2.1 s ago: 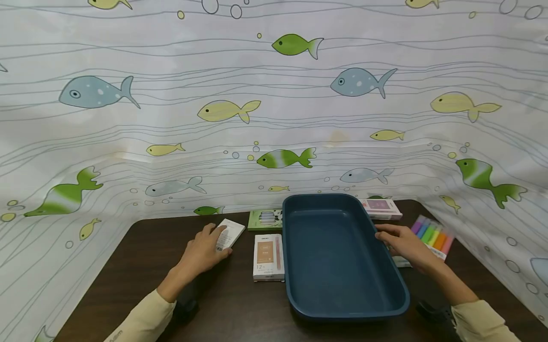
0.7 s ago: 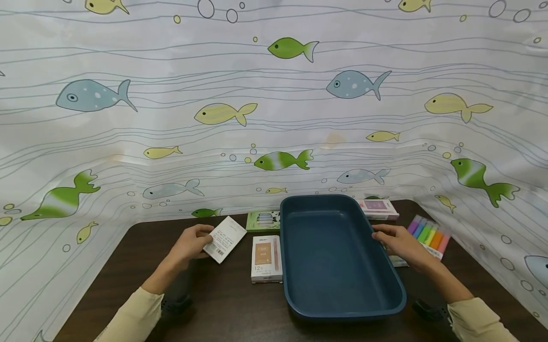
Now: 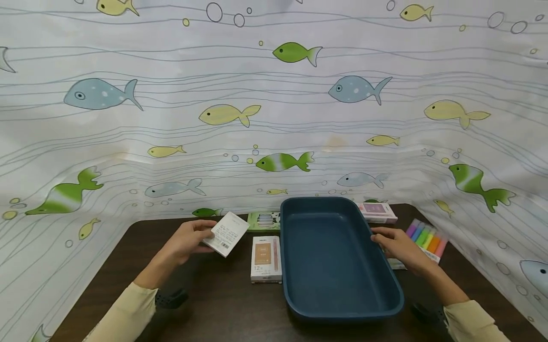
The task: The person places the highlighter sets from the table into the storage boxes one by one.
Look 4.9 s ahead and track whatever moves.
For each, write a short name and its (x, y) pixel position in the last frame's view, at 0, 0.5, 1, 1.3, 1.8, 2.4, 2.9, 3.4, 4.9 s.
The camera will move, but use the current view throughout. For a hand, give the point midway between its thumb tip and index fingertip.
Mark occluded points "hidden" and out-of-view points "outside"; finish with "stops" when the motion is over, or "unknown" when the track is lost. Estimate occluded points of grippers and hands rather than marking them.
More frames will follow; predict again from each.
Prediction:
small white highlighter box: (226, 234) (242, 227) (266, 220) (281, 221) (307, 229) (324, 239) (319, 244) stops
left hand: (209, 231) (224, 222) (248, 214) (264, 214) (293, 221) (315, 231) (317, 224) (281, 211) (260, 239)

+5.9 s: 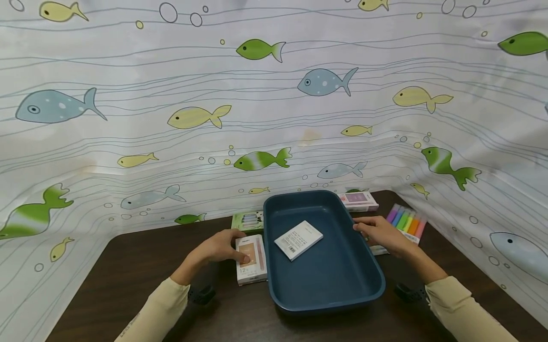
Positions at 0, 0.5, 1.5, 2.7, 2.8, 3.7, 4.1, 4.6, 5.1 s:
white and peach highlighter box: (251, 258) (251, 258) (251, 260) (245, 254) (245, 253) (243, 249) (246, 249) (252, 249) (267, 251)
left hand: (242, 251) (243, 249) (240, 243) (238, 232) (237, 231) (239, 226) (241, 226) (246, 226) (258, 228)

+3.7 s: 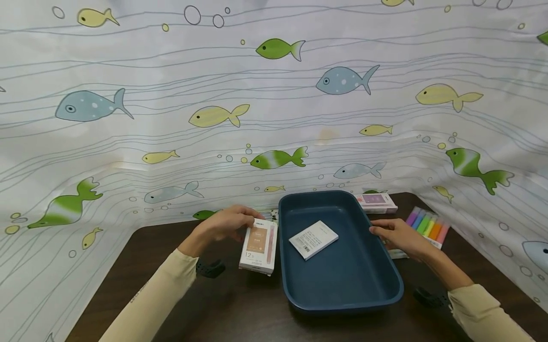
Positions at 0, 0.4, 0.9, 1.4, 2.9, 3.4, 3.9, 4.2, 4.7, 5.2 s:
white and peach highlighter box: (259, 246) (261, 246) (267, 246) (281, 250) (311, 267) stops
left hand: (255, 223) (257, 223) (261, 224) (273, 226) (268, 215) (258, 215) (253, 213) (253, 215) (251, 216) (252, 220)

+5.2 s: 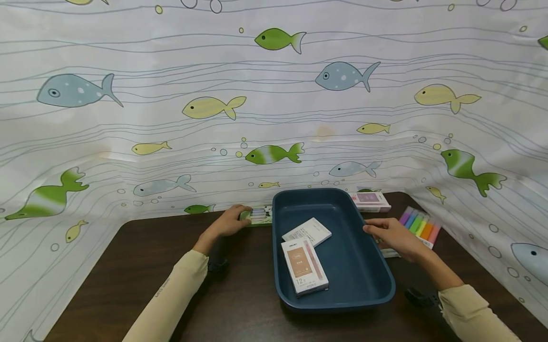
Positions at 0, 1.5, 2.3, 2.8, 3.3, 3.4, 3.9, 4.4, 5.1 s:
green cow-print highlighter box: (258, 216) (256, 217) (254, 214) (249, 209) (244, 201) (245, 202) (251, 200) (272, 208) (294, 224)
left hand: (246, 216) (238, 211) (232, 207) (228, 201) (222, 195) (222, 194) (229, 192) (251, 200) (273, 211)

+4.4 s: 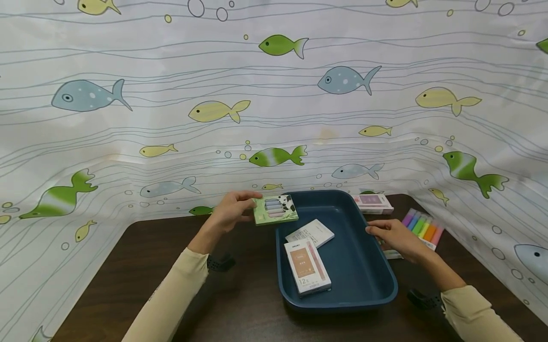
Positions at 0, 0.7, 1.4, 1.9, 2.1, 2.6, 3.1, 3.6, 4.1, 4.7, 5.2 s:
green cow-print highlighter box: (275, 209) (297, 225) stops
left hand: (254, 201) (276, 212) (272, 211) stops
right hand: (364, 228) (364, 227) (364, 227) (364, 227) (364, 227) (364, 227) (364, 230) (366, 228) (365, 227) (380, 199) (390, 198)

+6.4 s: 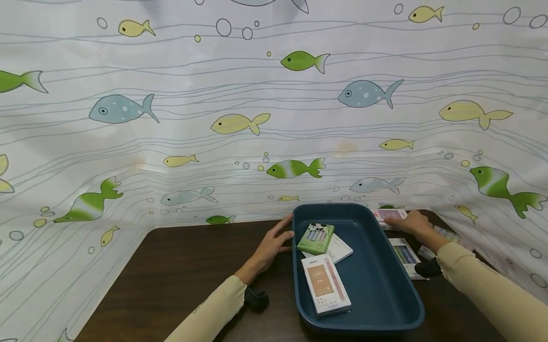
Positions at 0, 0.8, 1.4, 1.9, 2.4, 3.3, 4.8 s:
white and purple highlighter box: (390, 218) (386, 217) (391, 215) (398, 210) (399, 208) (374, 204) (350, 239)
right hand: (399, 223) (399, 216) (404, 210) (414, 206) (417, 204) (393, 199) (358, 205)

